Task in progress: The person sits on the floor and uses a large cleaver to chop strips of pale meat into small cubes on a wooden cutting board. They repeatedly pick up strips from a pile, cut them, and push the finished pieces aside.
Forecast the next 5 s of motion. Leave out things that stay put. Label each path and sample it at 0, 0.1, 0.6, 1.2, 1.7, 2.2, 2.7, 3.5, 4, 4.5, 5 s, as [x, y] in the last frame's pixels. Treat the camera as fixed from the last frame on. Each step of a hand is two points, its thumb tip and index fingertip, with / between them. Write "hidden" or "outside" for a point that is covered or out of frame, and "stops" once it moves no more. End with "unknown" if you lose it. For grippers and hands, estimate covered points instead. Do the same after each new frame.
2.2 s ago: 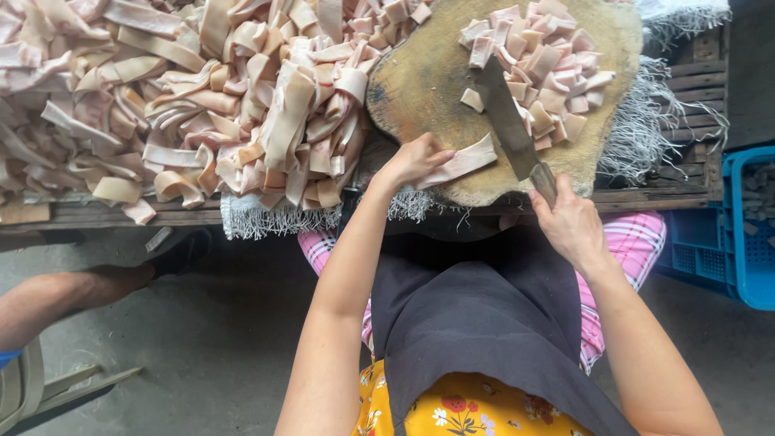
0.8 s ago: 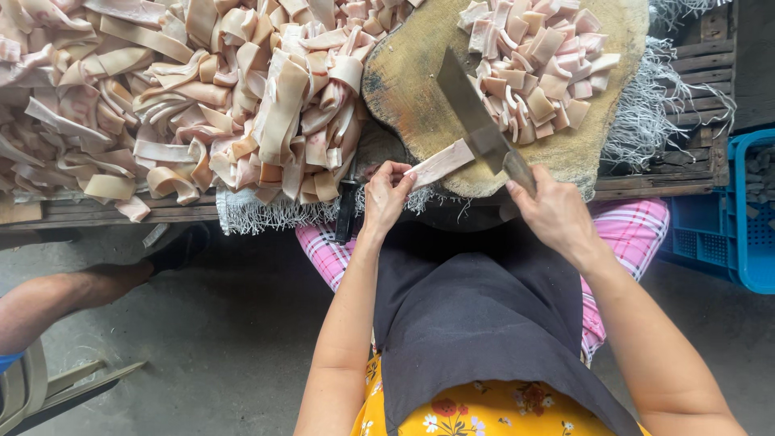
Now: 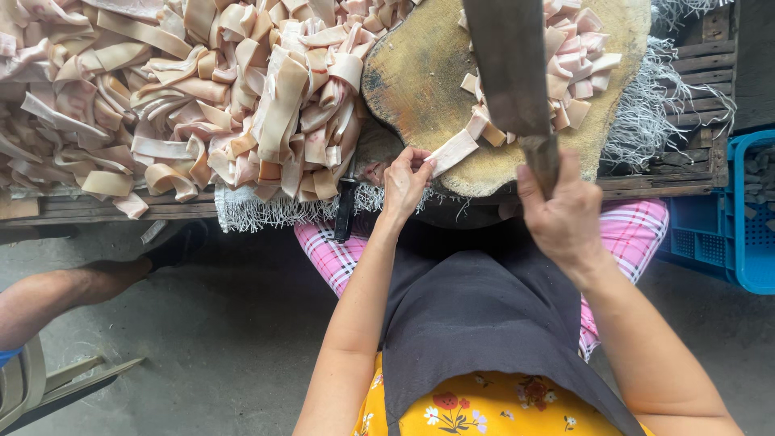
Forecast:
large cleaver: [518, 73] [470, 99] [488, 90] [465, 89] [482, 116] [514, 135] [518, 126] [529, 122] [440, 82] [493, 74] [534, 130]
narrow pale meat strip: hidden hidden hidden hidden hidden hidden [272, 49] [458, 130] [458, 130] [458, 130] [443, 140]
left hand: [433, 159]/[430, 157] [433, 159]/[431, 157] [440, 156]/[438, 155] [433, 147]/[432, 135] [410, 144]/[406, 129] [331, 81]/[317, 76] [289, 66]/[283, 62] [379, 145]/[377, 125] [404, 172]/[391, 148] [414, 132]/[404, 117] [414, 150]/[410, 149]
right hand: [521, 173]/[543, 161] [494, 185]/[515, 177] [505, 183]/[524, 169] [495, 185]/[514, 173] [515, 195]/[529, 181] [540, 194]/[561, 188] [539, 187]/[561, 177] [547, 188]/[565, 184] [470, 172]/[483, 159] [512, 154]/[526, 144] [552, 209]/[568, 195]

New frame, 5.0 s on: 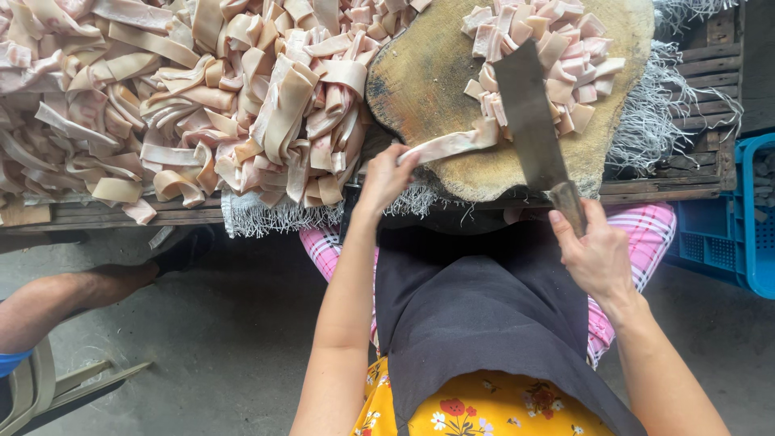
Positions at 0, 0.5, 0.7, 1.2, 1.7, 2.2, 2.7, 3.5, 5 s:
large cleaver: [536, 136] [470, 103] [476, 116] [460, 126] [532, 74] [487, 104] [514, 63] [504, 99] [483, 122]
narrow pale meat strip: [446, 145] [427, 151] [425, 154] [428, 160] [448, 142] [452, 139] [456, 135] [457, 139] [452, 133]
left hand: [417, 154]/[413, 153] [396, 167]/[394, 162] [394, 169]/[392, 163] [405, 170]/[402, 163] [427, 154]/[424, 147] [428, 155]/[424, 153] [448, 161]/[438, 147] [435, 154]/[428, 149] [362, 156]/[363, 132]
right hand: [555, 215]/[571, 201] [497, 173]/[517, 160] [505, 170]/[526, 162] [486, 187]/[507, 178] [547, 151]/[566, 138] [514, 168]/[532, 157] [525, 151]/[549, 133] [526, 167]/[545, 158] [522, 204]/[535, 183]

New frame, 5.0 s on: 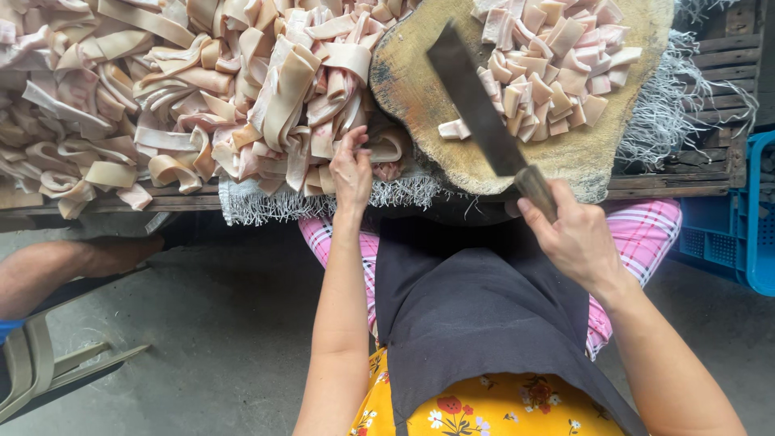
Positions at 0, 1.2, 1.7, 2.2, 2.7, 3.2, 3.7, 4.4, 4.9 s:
large cleaver: [487, 119] [519, 116] [507, 110] [472, 122] [465, 127] [526, 78] [540, 78] [524, 86] [483, 123]
long pale meat strip: [385, 151] [462, 137] [443, 148] [437, 154] [448, 152] [452, 152] [456, 152] [458, 150] [463, 159]
left hand: [361, 151]/[363, 127] [412, 140]/[406, 125] [407, 158]/[400, 152] [406, 162]/[399, 156] [420, 160]/[414, 155] [432, 158]/[426, 154] [443, 153]/[439, 150] [439, 146]/[440, 135] [463, 163]/[456, 157]
right hand: [526, 204]/[539, 183] [543, 184]/[564, 178] [531, 183]/[546, 164] [501, 186]/[521, 180] [489, 189]/[512, 181] [529, 172]/[551, 163] [551, 164]/[570, 164] [532, 183]/[549, 175] [507, 192]/[513, 194]

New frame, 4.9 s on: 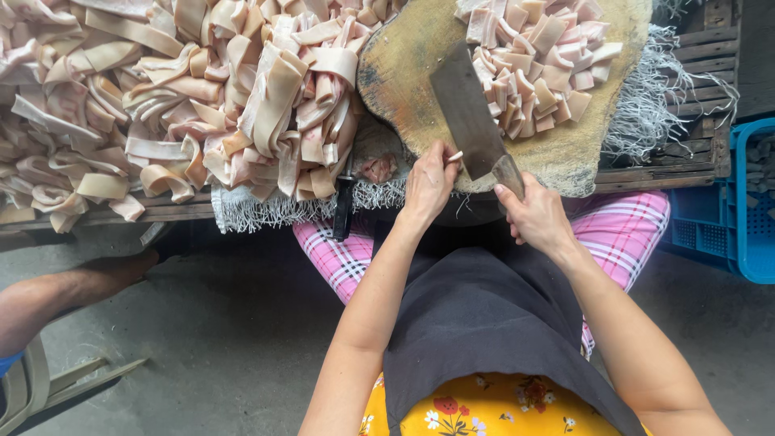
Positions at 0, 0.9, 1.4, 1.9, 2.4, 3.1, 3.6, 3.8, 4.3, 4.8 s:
large cleaver: [472, 121] [553, 74] outside [534, 59] [456, 4] [539, 106] [547, 102] [545, 103] [540, 99] [490, 120]
heap of meat cubes: [536, 62] [471, 46] outside outside outside hidden hidden hidden hidden hidden
wide pale meat strip: [335, 62] [335, 62] [335, 62] [335, 62] [331, 67] [325, 74] [368, 85] [485, 73] [448, 147] [452, 146]
left hand: [454, 162]/[447, 156] [502, 119]/[458, 68] outside [389, 139]/[398, 110] [311, 4]/outside [318, 80]/[315, 50] [358, 80]/[365, 72] [447, 97]/[445, 104] [414, 154]/[413, 149] [418, 155]/[414, 150]
right hand: [498, 188]/[505, 190] [520, 159]/[538, 164] [495, 43]/[510, 42] [547, 168]/[562, 151] [476, 101]/[485, 104] [548, 182]/[570, 175] [554, 176]/[578, 168] [550, 175]/[572, 165] [548, 173]/[566, 170] [513, 188]/[530, 168]

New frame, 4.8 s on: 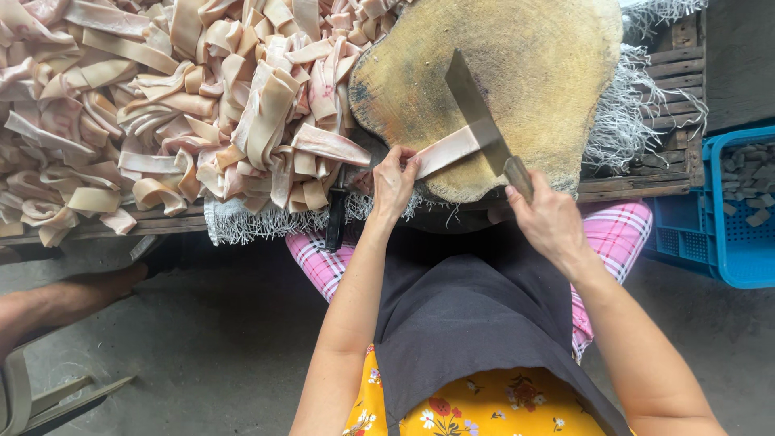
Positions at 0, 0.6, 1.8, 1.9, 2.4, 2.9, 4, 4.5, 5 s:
large cleaver: [486, 124] [480, 125] [475, 123] [482, 110] [469, 125] [452, 132] [529, 123] [528, 120] [443, 76]
thick pink meat strip: [331, 145] [331, 145] [331, 145] [331, 145] [331, 145] [331, 145] [304, 85] [465, 109] [465, 109]
curled tan meat strip: hidden hidden hidden hidden hidden hidden [310, 128] [402, 130] [398, 158]
left hand: [417, 159]/[412, 154] [413, 162]/[409, 158] [435, 155]/[433, 150] [437, 155]/[434, 150] [439, 154]/[438, 147] [440, 156]/[438, 150] [309, 93]/[312, 93] [390, 118]/[377, 98] [391, 177]/[393, 182]
right hand: [509, 186]/[524, 168] [508, 187]/[524, 179] [498, 189]/[514, 175] [510, 176]/[524, 167] [497, 185]/[512, 176] [482, 190]/[500, 179] [544, 185]/[561, 187] [537, 185]/[548, 186] [470, 161]/[484, 141]

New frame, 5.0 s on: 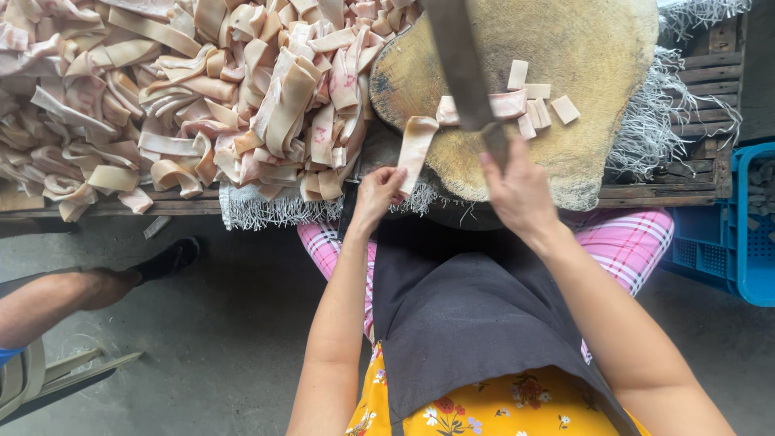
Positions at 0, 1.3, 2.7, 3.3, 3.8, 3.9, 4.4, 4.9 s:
large cleaver: [465, 70] [576, 122] [521, 128] [505, 77] [509, 112] [509, 99] [544, 62] [524, 93]
thick pink meat strip: [487, 107] [494, 106] [477, 139] [478, 139] [460, 156] [461, 155] [470, 143] [466, 147]
curled tan meat strip: [414, 151] [403, 91] stops
left hand: [403, 170]/[405, 175] [470, 118]/[458, 102] [450, 148]/[435, 125] [459, 153]/[456, 136] [436, 159]/[435, 146] [436, 159]/[432, 145] [449, 148]/[441, 138] [451, 152]/[440, 141]
right hand: [486, 160]/[501, 140] [568, 198]/[586, 200] [534, 192]/[556, 181] [512, 141]/[538, 128] [521, 175]/[546, 167] [526, 169]/[544, 165] [551, 165]/[571, 151] [541, 169]/[554, 166]

